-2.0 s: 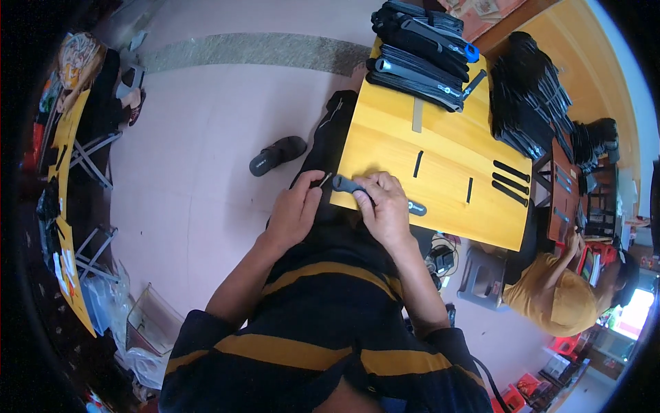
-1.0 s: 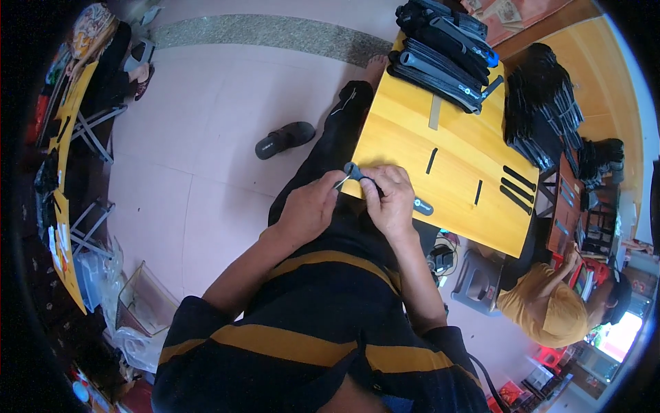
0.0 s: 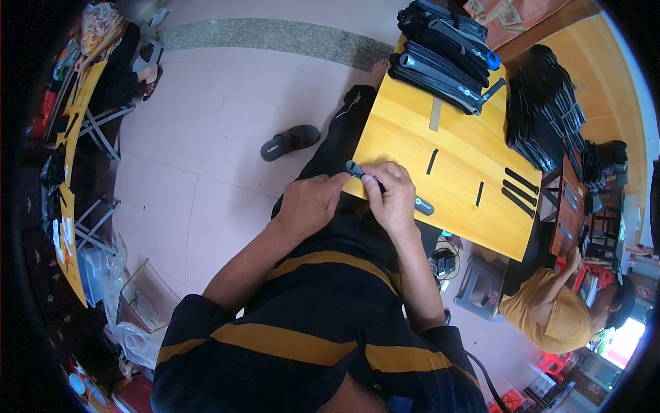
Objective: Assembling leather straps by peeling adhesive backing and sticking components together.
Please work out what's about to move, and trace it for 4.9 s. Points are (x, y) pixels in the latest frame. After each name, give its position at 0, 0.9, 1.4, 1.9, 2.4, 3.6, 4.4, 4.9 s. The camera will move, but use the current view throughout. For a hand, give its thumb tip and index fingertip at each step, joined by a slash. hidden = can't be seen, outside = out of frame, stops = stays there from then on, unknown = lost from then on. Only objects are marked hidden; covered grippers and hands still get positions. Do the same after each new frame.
gray strap with white logo: (387, 189) (388, 189) (389, 190) (388, 190) (388, 190) (387, 194) (366, 181) (374, 217)
thin needle pick tool: (348, 179) (345, 175) (344, 180) (340, 179) (338, 176) (335, 172) (350, 174) (361, 176)
left hand: (337, 189)/(345, 175) (342, 182)/(343, 161) (340, 183)/(343, 165) (335, 181)/(345, 167) (335, 179)/(346, 166) (329, 178)/(327, 178) (362, 184)/(351, 189) (360, 186)/(349, 190)
right hand: (368, 177)/(366, 172) (368, 177)/(366, 172) (369, 178)/(366, 173) (369, 178)/(366, 173) (369, 179)/(366, 174) (357, 174)/(361, 175) (372, 181)/(375, 183) (367, 194)/(378, 192)

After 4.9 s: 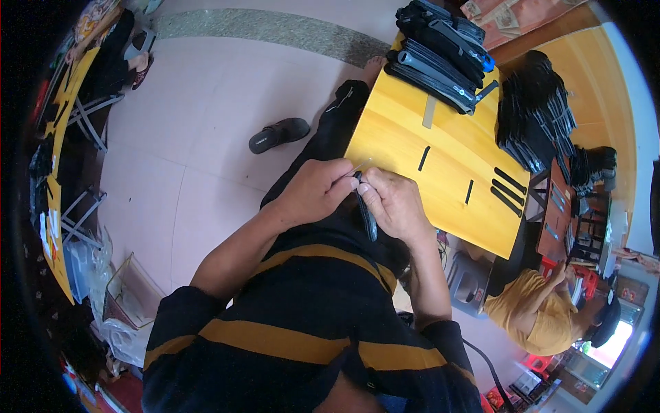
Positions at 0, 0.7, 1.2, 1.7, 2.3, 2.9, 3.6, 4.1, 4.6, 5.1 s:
gray strap with white logo: (366, 212) (368, 244) (370, 186) (352, 177) (356, 179) (380, 190) (380, 183) stops
black strap: hidden hidden (468, 198) (509, 222) (492, 213) (503, 213) stops
thin needle pick tool: (354, 170) (350, 174) (301, 159) (291, 144) (308, 144) (342, 148) (329, 160) (336, 175) (342, 172) (342, 172)
left hand: (353, 180)/(341, 183) (359, 190)/(343, 203) (313, 163)/(314, 184) (294, 144)/(296, 168) (304, 144)/(305, 166) (345, 155)/(344, 172) (321, 169)/(322, 167) (327, 184)/(334, 171) (332, 180)/(339, 160) (333, 178)/(339, 157)
right hand: (359, 189)/(370, 186) (358, 191)/(361, 202) (515, 205)/(505, 203) (533, 240)/(530, 239) (514, 232)/(511, 236) (481, 194)/(483, 190) (369, 179)/(371, 165) (365, 174)/(364, 165) stops

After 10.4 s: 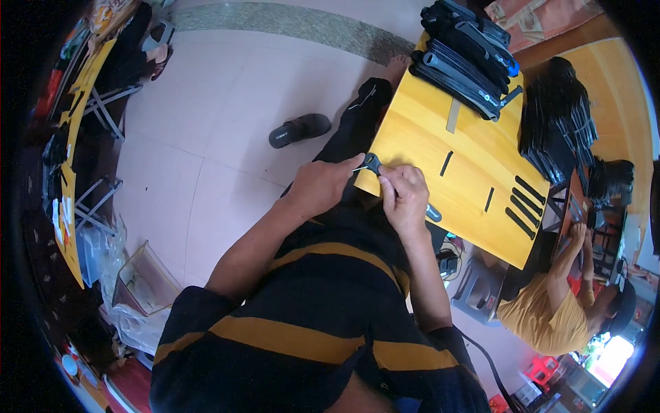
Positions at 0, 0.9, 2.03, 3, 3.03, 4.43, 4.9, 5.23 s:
gray strap with white logo: (400, 189) (399, 189) (371, 182) (393, 170) (394, 170) (443, 114) stops
black-backed gray strap with logo: hidden hidden hidden (491, 190) (499, 198) (436, 214) (490, 252) (492, 256)
thin needle pick tool: (358, 169) (356, 166) hidden hidden hidden (255, 117) (306, 128) hidden
left hand: (347, 176)/(361, 152) (345, 169)/(349, 165) (378, 192)/(352, 196) (341, 152)/(339, 165) (328, 146)/(327, 160) (259, 104)/(262, 105) (301, 128)/(301, 129) (318, 117)/(318, 118)
right hand: (384, 177)/(384, 171) (382, 178)/(384, 172) (377, 185)/(381, 186) (525, 202)/(513, 204) (538, 215)/(528, 217) (496, 200)/(487, 207) (500, 208)/(499, 224) (504, 215)/(501, 230)

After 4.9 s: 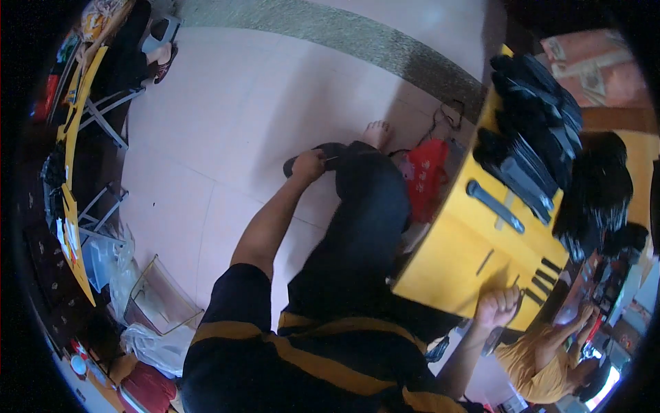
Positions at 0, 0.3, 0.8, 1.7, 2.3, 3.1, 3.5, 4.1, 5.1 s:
black-backed gray strap with logo: (500, 330) (501, 338) (500, 336) (494, 340) (494, 340) (491, 337) (495, 330) (484, 316) (458, 332)
thin needle pick tool: (328, 159) hidden hidden hidden hidden hidden hidden hidden (489, 220)
left hand: (323, 160)/(322, 159) (341, 144)/(340, 144) (347, 154)/(350, 153) (342, 159)/(341, 157) (340, 151)/(341, 150) (340, 147)/(337, 150) (353, 150)/(348, 149) (345, 139)/(339, 135) (473, 212)/(475, 206)
right hand: (520, 291)/(515, 306) (521, 299)/(515, 313) (518, 300)/(510, 316) (517, 301)/(508, 315) (515, 301)/(506, 316) (513, 296)/(505, 312) (512, 294)/(504, 309) (513, 285)/(503, 298) (476, 342)/(473, 332)

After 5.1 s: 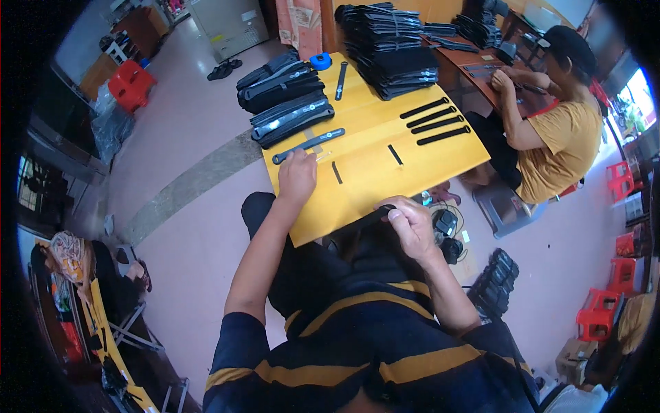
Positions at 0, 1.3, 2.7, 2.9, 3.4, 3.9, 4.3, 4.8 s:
black-backed gray strap with logo: (363, 222) hidden (289, 269) (301, 267) (402, 221) (374, 200) (370, 178) (367, 159)
left hand: (314, 166)/(313, 162) (489, 242)/(488, 226) (458, 277)/(456, 258) (454, 276)/(452, 259) (372, 228)/(366, 225) (343, 210)/(339, 213) (328, 191)/(331, 197) (328, 172)/(326, 180)
right hand: (391, 211)/(383, 210) (271, 231)/(252, 251) (296, 282)/(287, 278) (299, 284)/(289, 279) (359, 246)/(354, 247) (399, 194)/(396, 189) (404, 168)/(402, 165) (402, 141)/(402, 142)

